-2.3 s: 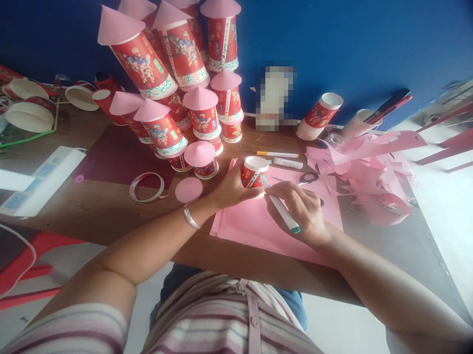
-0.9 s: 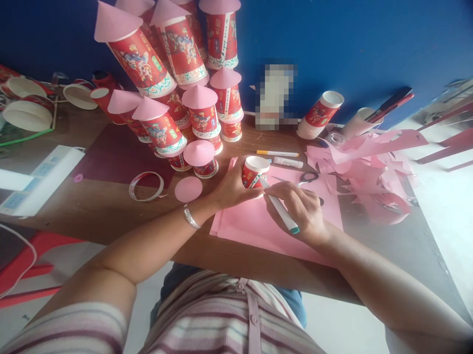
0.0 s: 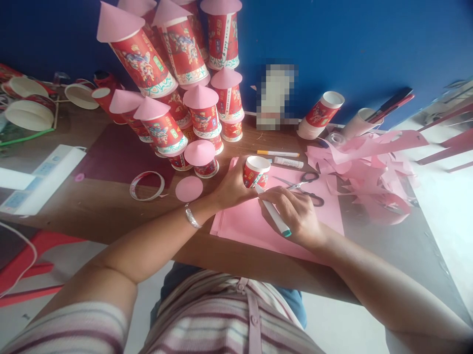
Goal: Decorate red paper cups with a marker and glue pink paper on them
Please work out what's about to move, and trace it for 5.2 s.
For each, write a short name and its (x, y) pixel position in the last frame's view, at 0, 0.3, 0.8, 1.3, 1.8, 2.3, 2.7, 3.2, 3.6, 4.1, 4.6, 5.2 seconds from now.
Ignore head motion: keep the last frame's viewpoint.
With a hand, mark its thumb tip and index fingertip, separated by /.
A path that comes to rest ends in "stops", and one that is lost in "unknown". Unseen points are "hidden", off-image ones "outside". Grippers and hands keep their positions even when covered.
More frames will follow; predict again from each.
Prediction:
red patterned paper cup: (256, 173) (257, 173) (257, 173) (253, 171) (252, 171) (255, 167) (255, 167) (254, 165) (251, 165) (250, 162) (256, 162) (251, 167)
white marker with teal end: (275, 214) (280, 213) (277, 212) (282, 214) (286, 200) (281, 186) (279, 184) (280, 179) (279, 179) (281, 178) (279, 182) (277, 184)
left hand: (268, 192)/(257, 165) (268, 193)/(258, 164) (271, 194)/(258, 165) (267, 187)/(257, 167) (265, 184)/(262, 174) (261, 176)/(256, 162) (267, 187)/(261, 163) (260, 183)/(264, 163) (258, 179)/(260, 160) (251, 174)/(260, 156) (250, 168)/(261, 157) (250, 167)/(257, 159)
right hand: (270, 200)/(260, 199) (273, 198)/(263, 196) (272, 197)/(260, 195) (271, 198)/(265, 199) (280, 195)/(263, 191) (263, 189)/(267, 181) (264, 187)/(265, 181) (261, 186)/(264, 175) (262, 186)/(264, 176) (259, 189)/(265, 172) (271, 182)/(265, 184) (270, 184)/(264, 186)

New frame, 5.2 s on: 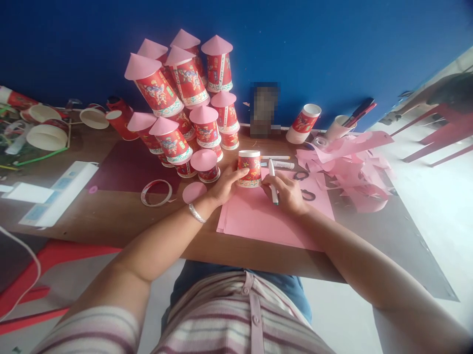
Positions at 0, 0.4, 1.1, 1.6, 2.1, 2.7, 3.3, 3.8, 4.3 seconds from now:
left hand: (248, 168)/(253, 162) (249, 168)/(254, 159) (247, 167)/(254, 163) (260, 177)/(257, 162) unknown

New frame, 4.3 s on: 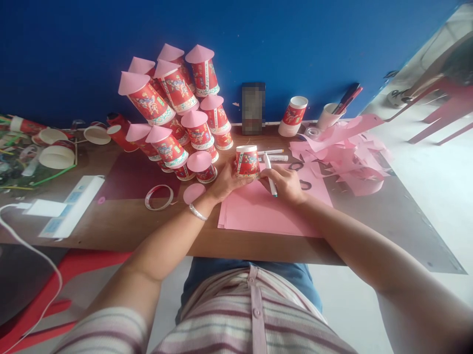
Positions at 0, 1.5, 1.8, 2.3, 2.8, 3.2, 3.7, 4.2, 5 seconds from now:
left hand: (255, 179)/(252, 159) (244, 167)/(253, 162) (244, 164)/(249, 160) (240, 165)/(247, 162) (251, 173)/(248, 161) (246, 168)/(249, 159) (244, 164)/(252, 161) (242, 161)/(246, 158) (241, 160)/(246, 158)

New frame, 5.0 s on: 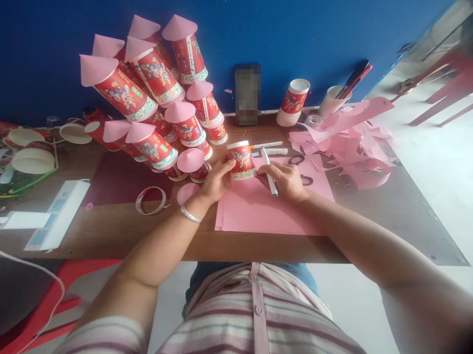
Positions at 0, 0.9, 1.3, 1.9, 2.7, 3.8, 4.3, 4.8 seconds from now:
white marker with teal end: (269, 171) (267, 175) (267, 175) (267, 177) (267, 180) (293, 153) (271, 172) (274, 170)
left hand: (237, 158)/(242, 155) (235, 159)/(243, 158) (238, 161)/(245, 158) (245, 170)/(247, 160) (253, 176)/(250, 157) (243, 171)/(244, 154) (248, 174)/(246, 159) (252, 175)/(245, 156)
right hand: (258, 172)/(257, 174) (257, 175)/(255, 177) (257, 175)/(256, 178) (257, 176)/(256, 179) (257, 180)/(253, 181) (278, 148)/(274, 152) (257, 176)/(255, 176) (258, 175)/(257, 172)

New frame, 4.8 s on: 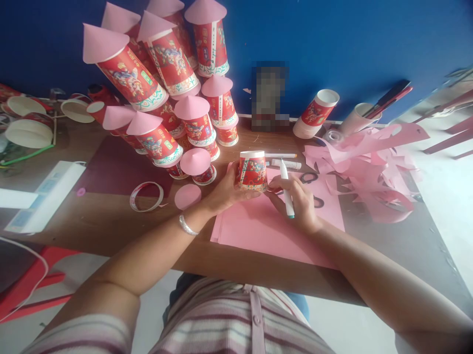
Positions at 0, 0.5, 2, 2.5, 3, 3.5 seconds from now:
left hand: (261, 190)/(255, 166) (257, 191)/(264, 171) unknown
right hand: (267, 190)/(268, 188) (275, 186)/(271, 186) (273, 186)/(275, 182) (276, 187)/(270, 186) (270, 194)/(262, 193) (271, 193)/(268, 194)

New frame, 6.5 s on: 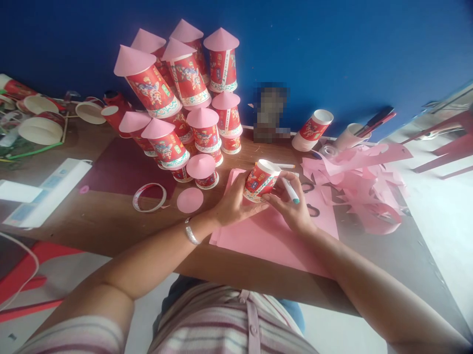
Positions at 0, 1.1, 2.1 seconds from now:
red patterned paper cup: (262, 180) (252, 176) (250, 172)
white marker with teal end: (290, 190) (286, 191) (302, 200)
left hand: (270, 205)/(264, 177) (264, 202)/(262, 175) (256, 194)/(256, 173)
right hand: (262, 197)/(275, 177) (261, 199)/(274, 184) (284, 187)/(277, 182)

